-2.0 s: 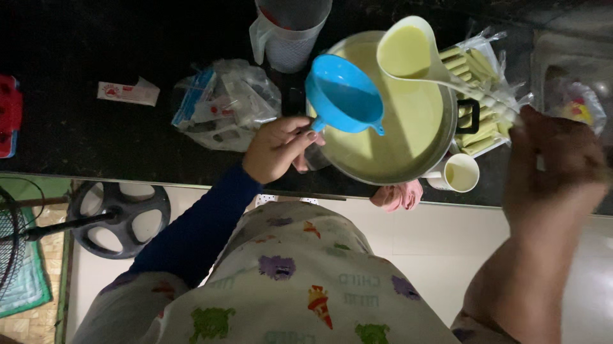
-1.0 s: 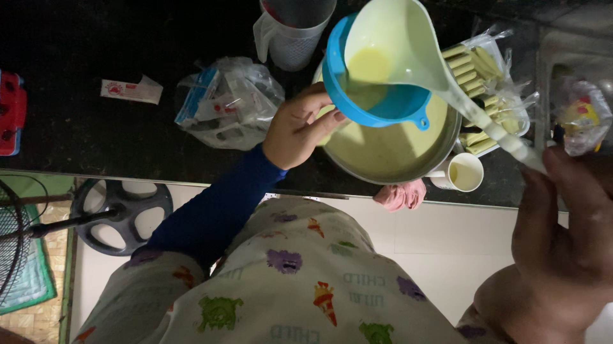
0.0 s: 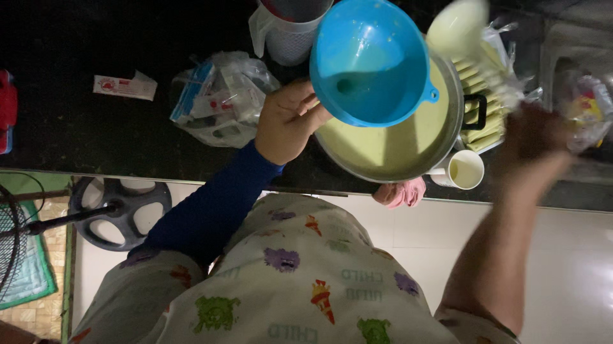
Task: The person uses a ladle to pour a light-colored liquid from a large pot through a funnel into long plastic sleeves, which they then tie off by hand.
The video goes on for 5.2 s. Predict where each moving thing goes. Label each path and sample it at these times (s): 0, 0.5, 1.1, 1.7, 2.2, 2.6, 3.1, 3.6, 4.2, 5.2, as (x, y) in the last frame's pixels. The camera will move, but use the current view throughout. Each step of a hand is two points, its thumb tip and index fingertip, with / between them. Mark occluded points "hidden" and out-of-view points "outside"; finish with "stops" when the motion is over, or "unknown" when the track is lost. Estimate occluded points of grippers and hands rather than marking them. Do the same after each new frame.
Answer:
blue plastic funnel: (370, 63) (372, 57) (369, 55) (371, 58) (369, 71) (367, 71) (369, 69) (361, 79) (372, 104) (497, 102)
white plastic ladle: (481, 59) (452, 106) (454, 82) (531, 30) (485, 70) (474, 75) (534, 62) (454, 129) (480, 197) (480, 197)
long plastic sleeve: hidden hidden hidden hidden hidden hidden hidden (314, 137) hidden (351, 166)
left hand: (333, 108)/(341, 84) (335, 105)/(344, 87) (334, 102)/(344, 86) (341, 103)/(351, 91) (340, 107)/(347, 92) (337, 109)/(344, 94) (337, 112)/(346, 102) (319, 122)/(325, 107) (325, 139)/(333, 124) (356, 177)/(369, 161)
right hand: (516, 120)/(520, 113) (459, 126)/(459, 118) (483, 126)/(484, 116) (586, 171)/(594, 151) (573, 221)/(588, 196) (574, 188)/(596, 162) (596, 162)/(580, 151) (461, 175)/(468, 171) (483, 200)/(504, 195) (523, 151)/(537, 177)

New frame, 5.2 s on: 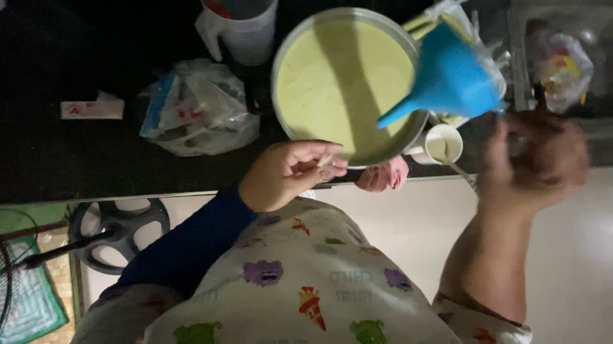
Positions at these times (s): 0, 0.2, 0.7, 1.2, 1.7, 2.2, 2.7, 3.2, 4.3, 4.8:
blue plastic funnel: (450, 78) (482, 104) (452, 143) (424, 147) stops
long plastic sleeve: (325, 161) (328, 161) (328, 152) (327, 139) (313, 128) (322, 136) (322, 140) (315, 130) (313, 142) (321, 149)
left hand: (330, 172)/(342, 154) (328, 171)/(341, 154) (331, 161)/(341, 139) (322, 149)/(325, 93) (326, 133)/(338, 115) (321, 141)/(334, 138) (317, 146)/(327, 144) (329, 148)/(337, 139) (321, 126)/(331, 141) (328, 138)/(335, 149)
right hand: (490, 124)/(507, 149) (517, 148)/(517, 145) (422, 157)/(440, 142) (331, 131)/(330, 112) (320, 131)/(318, 119) (329, 128)/(329, 121) (333, 124)/(333, 112) (323, 130)/(321, 122) (344, 92)/(345, 92) (389, 76)/(387, 73)

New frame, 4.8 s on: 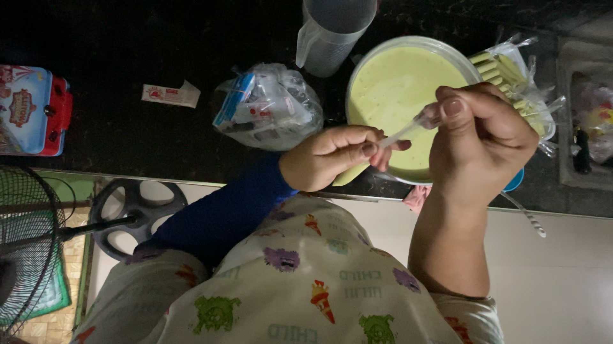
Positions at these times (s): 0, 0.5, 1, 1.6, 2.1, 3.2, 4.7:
long plastic sleeve: (366, 161) (368, 164) (365, 161) (371, 167) (371, 169) (369, 190) (355, 154)
left hand: (372, 151)/(377, 163) (374, 149)/(382, 166) (375, 148)/(395, 147) (382, 149)/(392, 160) (383, 152)/(393, 167) (382, 168)/(400, 174) (366, 125)/(374, 129)
right hand: (449, 101)/(445, 98) (412, 142)/(394, 109) (388, 140)/(389, 134) (410, 127)/(409, 126) (420, 150)/(414, 106) (409, 164)/(392, 152) (379, 144)/(398, 113)

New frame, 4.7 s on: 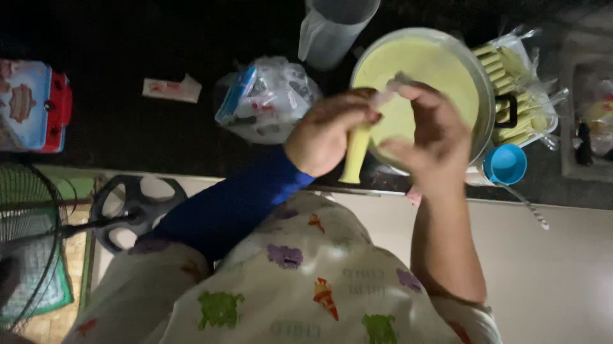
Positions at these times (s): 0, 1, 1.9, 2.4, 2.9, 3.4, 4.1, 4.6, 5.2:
long plastic sleeve: (357, 149) (356, 123) (326, 173) (325, 173) (384, 147) (377, 145) (376, 145) (374, 150) (364, 169)
left hand: (368, 119)/(377, 124) (347, 82)/(356, 86) (350, 167)/(351, 170) (350, 157)/(352, 163) (379, 126)/(378, 123) (385, 147)/(388, 150) (376, 135)/(385, 134) (373, 135)/(380, 132) (369, 143)/(380, 139)
right hand: (382, 139)/(401, 108) (376, 155)/(364, 144) (378, 165)/(369, 151) (375, 159)/(372, 147) (390, 174)/(379, 183) (397, 168)/(398, 173) (369, 145)/(383, 140) (386, 152)/(390, 149) (384, 156)/(383, 147)

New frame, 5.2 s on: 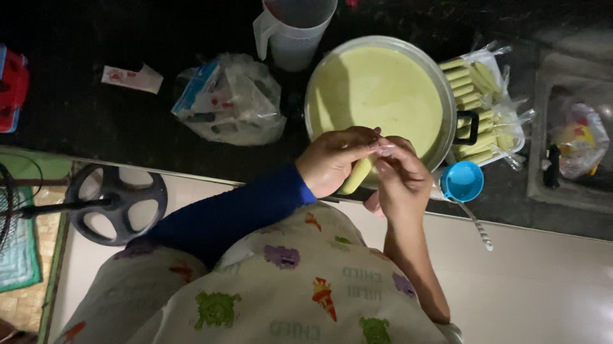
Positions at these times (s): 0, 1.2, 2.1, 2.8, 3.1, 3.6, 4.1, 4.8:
long plastic sleeve: (360, 172) (396, 173) (423, 142) (497, 60) hidden hidden hidden hidden
left hand: (367, 147)/(377, 144) (383, 173)/(379, 183) (376, 155)/(386, 131) (299, 123)/(300, 118) (229, 91)/(226, 95) (224, 69)/(203, 66) (217, 61)/(209, 58) (213, 56)/(215, 55)
right hand: (380, 161)/(380, 152) (423, 168)/(419, 168) (455, 148)/(455, 136) (490, 75)/(505, 76) (578, 26)/(538, 28) (390, 139)/(388, 139) (353, 171)/(353, 165) (329, 163)/(327, 155)

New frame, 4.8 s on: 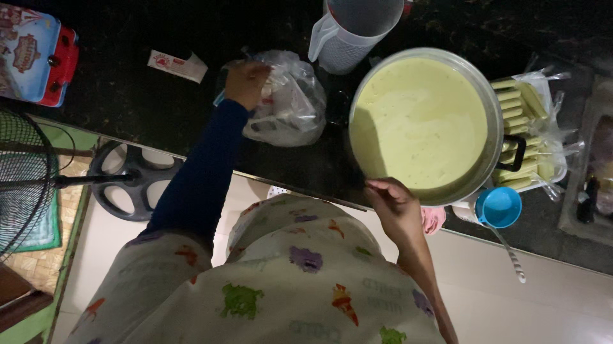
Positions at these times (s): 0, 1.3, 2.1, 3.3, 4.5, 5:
blue plastic funnel: (498, 206) (498, 206) (498, 206) (498, 206) (561, 208) (543, 196)
long plastic sleeve: (262, 88) (404, 179) (398, 194) (404, 222) (419, 221) (434, 224)
left hand: (267, 69)/(268, 68) (386, 158)/(386, 152) (410, 155)/(423, 145) (418, 196)/(431, 188) (421, 215)/(426, 208) (421, 226)/(428, 212)
right hand: (370, 193)/(369, 184) (431, 223)/(427, 217) (390, 229)/(390, 223) (484, 232)/(491, 234) (579, 248)/(572, 253) (585, 255)/(579, 260)

